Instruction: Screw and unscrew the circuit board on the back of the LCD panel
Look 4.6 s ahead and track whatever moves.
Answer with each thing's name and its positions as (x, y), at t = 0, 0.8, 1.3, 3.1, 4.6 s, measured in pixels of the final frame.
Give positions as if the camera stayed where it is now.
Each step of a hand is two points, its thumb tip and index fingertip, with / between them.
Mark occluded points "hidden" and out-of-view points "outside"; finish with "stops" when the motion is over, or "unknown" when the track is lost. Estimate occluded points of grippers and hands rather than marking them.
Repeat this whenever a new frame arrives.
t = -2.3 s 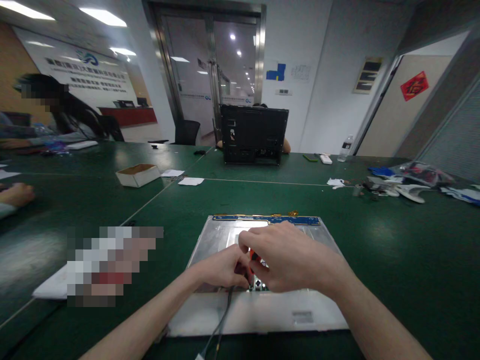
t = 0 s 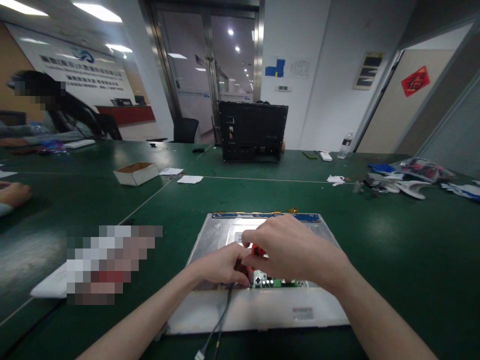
right hand: (249, 255)/(255, 254) (252, 270)/(251, 258) (250, 269)/(250, 259) (250, 269)/(247, 258) (250, 262)/(250, 253)

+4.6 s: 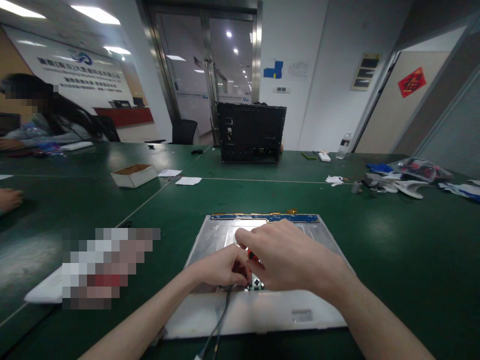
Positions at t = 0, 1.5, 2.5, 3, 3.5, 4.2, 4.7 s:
orange and black screwdriver: (252, 258) (249, 264) (250, 263) (250, 257) (248, 258) (249, 259) (244, 268)
right hand: (249, 264)/(248, 255) (248, 270)/(246, 259) (245, 270)/(246, 259) (244, 261)/(250, 256) (240, 261)/(248, 257) (241, 260)/(250, 258) (249, 276)/(239, 265)

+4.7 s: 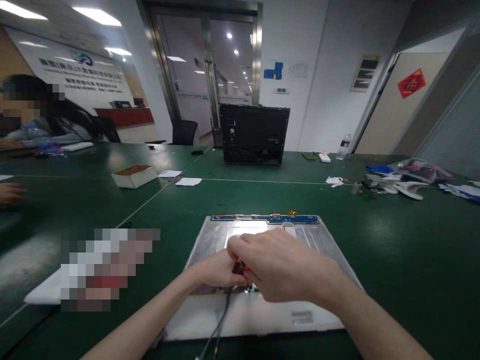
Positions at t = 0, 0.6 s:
orange and black screwdriver: (245, 269) (250, 259)
left hand: (242, 281)/(245, 274) (245, 288)/(248, 285)
right hand: (249, 278)/(239, 266) (247, 261)/(246, 254)

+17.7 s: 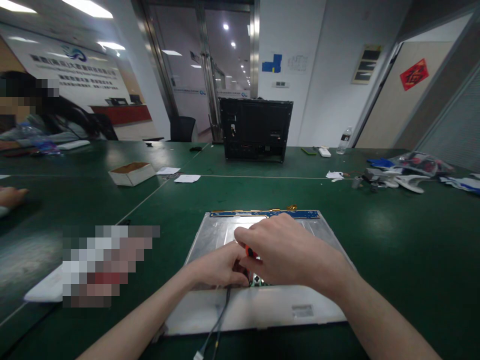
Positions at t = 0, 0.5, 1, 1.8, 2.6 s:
orange and black screwdriver: (251, 253) (258, 243) (277, 212) (288, 205) (342, 214)
left hand: (245, 286)/(245, 282) (246, 287)/(250, 285) (244, 245)/(245, 246) (247, 234)/(247, 238) (286, 247)/(288, 249)
right hand: (247, 259)/(248, 252) (250, 250)/(256, 244) (275, 219)/(279, 211) (288, 209)/(292, 200) (336, 202)/(339, 213)

